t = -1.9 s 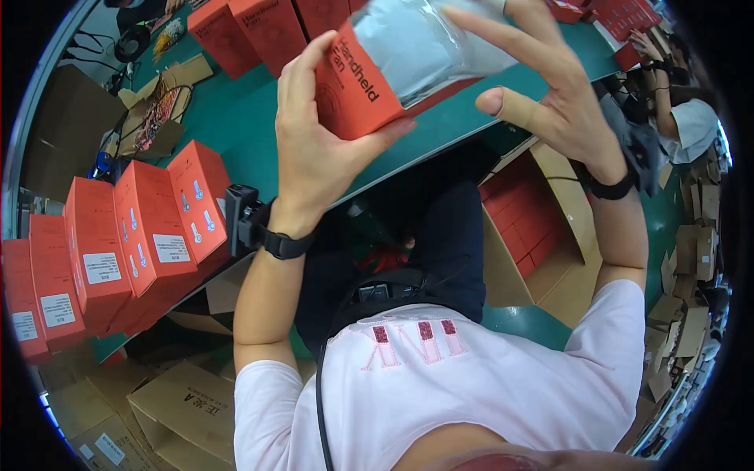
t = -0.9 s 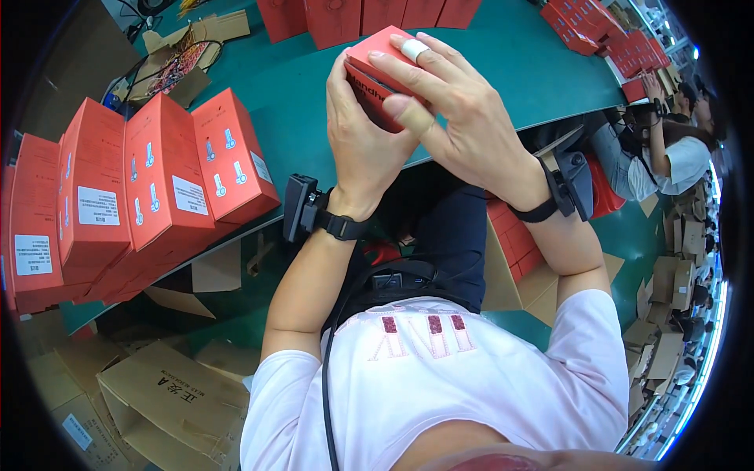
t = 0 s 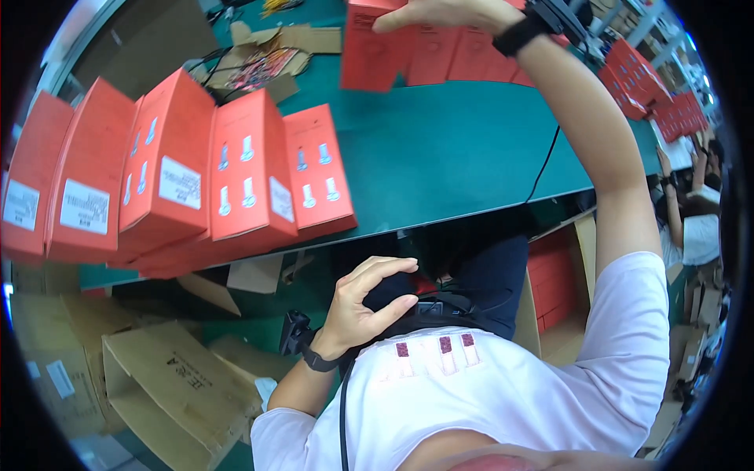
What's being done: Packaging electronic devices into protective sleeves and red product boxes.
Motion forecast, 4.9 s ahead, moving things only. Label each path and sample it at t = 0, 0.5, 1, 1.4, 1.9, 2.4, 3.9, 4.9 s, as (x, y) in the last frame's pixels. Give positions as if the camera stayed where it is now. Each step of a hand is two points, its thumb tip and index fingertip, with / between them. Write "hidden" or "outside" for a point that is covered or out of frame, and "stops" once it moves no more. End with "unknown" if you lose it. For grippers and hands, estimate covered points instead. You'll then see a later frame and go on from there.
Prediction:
red Handheld Fan box: (372, 49) (404, 63) stops
red Handheld Fan box: (318, 171) (318, 171) (345, 162) (394, 152) (434, 157) (448, 202) (437, 204) (441, 183)
left hand: (412, 299)/(414, 263) (368, 281)/(366, 259) (350, 279)/(338, 255) (400, 235)/(386, 183) (447, 195)/(479, 142) (471, 231)/(503, 189) (442, 245)/(480, 192) (447, 228)/(475, 158)
right hand: (379, 28)/outside (354, 234)/(311, 189) (371, 212)/(359, 181) (403, 211)/(444, 155) (498, 189)/(498, 160) (487, 219)/(488, 178) (478, 225)/(476, 201) (493, 230)/(477, 205)

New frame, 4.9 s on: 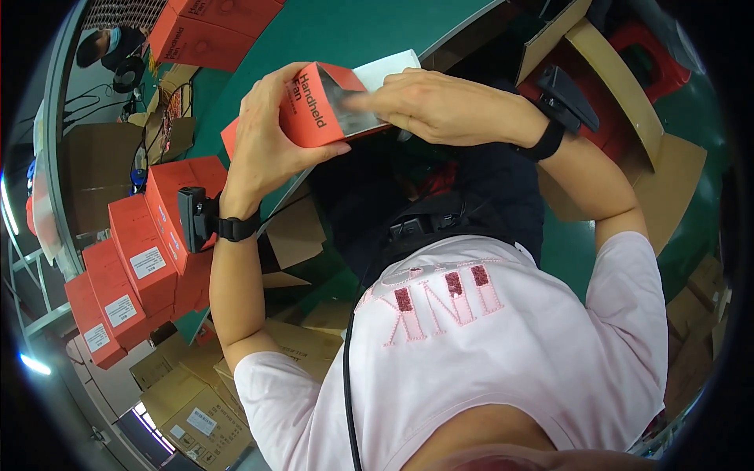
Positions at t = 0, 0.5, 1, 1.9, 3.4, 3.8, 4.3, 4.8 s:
red Handheld Fan box: (297, 115) (293, 100) (264, 117) (225, 160) stops
clear plastic tray: (351, 108) (340, 69) (343, 48) (350, 37) stops
white protective sleeve: hidden (333, 71) (334, 56) (245, 84) (297, 67) (283, 26) (302, 38) (256, 30)
left hand: (340, 146)/(308, 67) (330, 126)/(299, 50) (335, 76)/(301, 39) (174, 86)/(204, 43) (202, 52)/(227, 32) (351, 63)/(317, 35) (250, 64)/(280, 35) (260, 64)/(294, 43)
right hand: (392, 115)/(352, 104) (345, 47)/(346, 42) (344, 34)/(344, 25) (304, 98)/(296, 77) (357, 108)/(332, 93) (358, 60)/(345, 20) (360, 137)/(357, 30) outside

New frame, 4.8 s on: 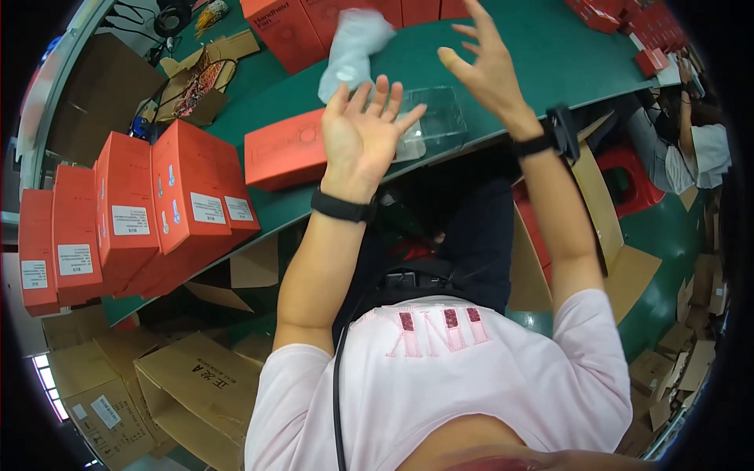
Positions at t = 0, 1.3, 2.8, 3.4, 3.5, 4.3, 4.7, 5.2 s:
red Handheld Fan box: (295, 148) (295, 148) (433, 93) (423, 87) (439, 88) (433, 83) (392, 82) (376, 69)
clear plastic tray: (430, 118) (430, 118) (420, 37) (401, 19) (421, 17) (387, 36) hidden hidden
white protective sleeve: (353, 49) (469, 265) (409, 43) (391, 27) (407, 26) hidden hidden hidden
left hand: (345, 83)/(371, 80) (419, 250)/(446, 229) (454, 99)/(392, 27) (442, 57)/outside (443, 55)/outside (382, 40)/(384, 21) (410, 95)/(367, 48) (441, 92)/(361, 45)
right hand: (444, 42)/outside (468, 218)/(421, 217) (475, 92)/(421, 40) (459, 10)/outside (467, 18)/outside (419, 63)/outside (367, 97)/(360, 44) (388, 92)/(365, 57)

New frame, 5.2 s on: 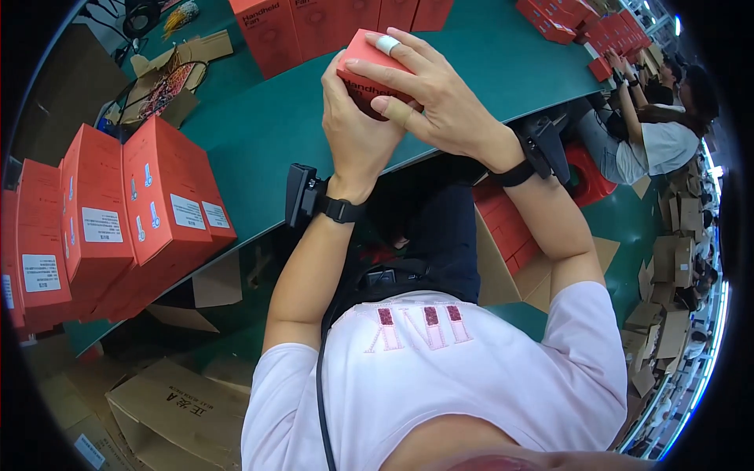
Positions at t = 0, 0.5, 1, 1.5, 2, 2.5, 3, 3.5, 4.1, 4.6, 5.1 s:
red Handheld Fan box: (377, 77) (453, 37) (449, 14) (451, 8) stops
red Handheld Fan box: (165, 194) (165, 194) (165, 194) (165, 194) (167, 192) (361, 128) (392, 148) (368, 160) (363, 144) (359, 143) (337, 137)
clear plastic tray: hidden hidden hidden hidden hidden hidden hidden hidden (394, 157) (398, 141) (392, 124)
left hand: (421, 101)/(350, 54) (345, 190)/(329, 155) (328, 207)/(326, 184) (343, 220)/(335, 195) (290, 261)/(283, 243) (385, 197)/(376, 99) (401, 172)/(417, 117) (374, 182)/(394, 128) (362, 182)/(373, 105) (362, 180)/(372, 105) (384, 146)/(365, 81)
right hand: (377, 99)/(357, 65) (454, 27)/outside (458, 15)/outside (329, 10)/outside (215, 235)/(155, 224) (415, 157)/(422, 98) (420, 157)/(415, 121) (424, 157)/(409, 123) (405, 171)/(380, 148) (387, 128)/(385, 121) (389, 109)/(389, 100)

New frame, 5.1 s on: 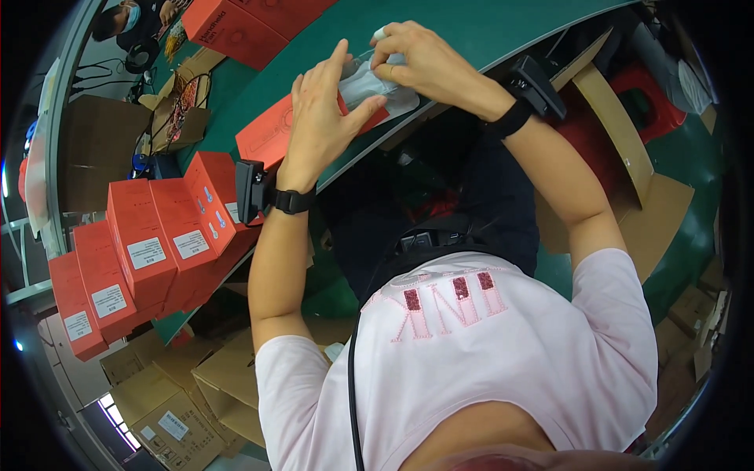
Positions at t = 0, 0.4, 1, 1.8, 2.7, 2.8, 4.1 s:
red Handheld Fan box: (300, 124) (277, 160) stops
white protective sleeve: (365, 82) (337, 78) (281, 75) (260, 103) (263, 99) (261, 98) (475, 247)
gray handheld fan: hidden hidden hidden (349, 127) (364, 141) (363, 139) hidden
left hand: (383, 104)/(340, 43) (366, 81)/(320, 21) (208, 71)/(240, 40) (203, 106)/(210, 78) (188, 103)/(200, 75) (182, 103)/(195, 72) (410, 222)/(431, 191)
right hand: (377, 62)/(377, 51) (304, 57)/(302, 47) (359, 93)/(352, 75) (356, 137)/(340, 137) (390, 158)/(347, 129) (392, 155)/(347, 126) (443, 187)/(416, 183)

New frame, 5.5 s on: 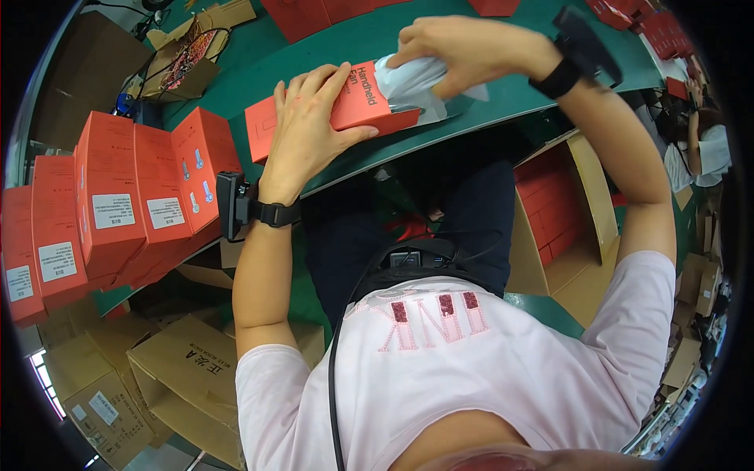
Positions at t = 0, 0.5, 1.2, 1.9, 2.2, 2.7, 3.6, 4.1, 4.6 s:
red Handheld Fan box: (324, 112) (336, 105) (420, 60) (454, 62) (475, 77) (472, 74) (418, 68) (449, 45) outside
clear plastic tray: (426, 82) (435, 73) outside outside outside outside hidden hidden hidden
white protective sleeve: (415, 80) (430, 73) (373, 6) outside (402, 3) (403, 4) hidden hidden hidden
left hand: (369, 132)/(346, 66) (368, 124)/(343, 50) (437, 41)/outside (409, 17)/outside (418, 30)/outside (396, 25)/outside (465, 92)/(382, 22) (427, 128)/(345, 56) (350, 217)/(343, 197)
right hand: (442, 84)/(403, 63) (472, 108)/(467, 78) outside (457, 45)/outside (449, 65)/(432, 0) (516, 38)/outside (428, 65)/(407, 31) (440, 28)/outside outside

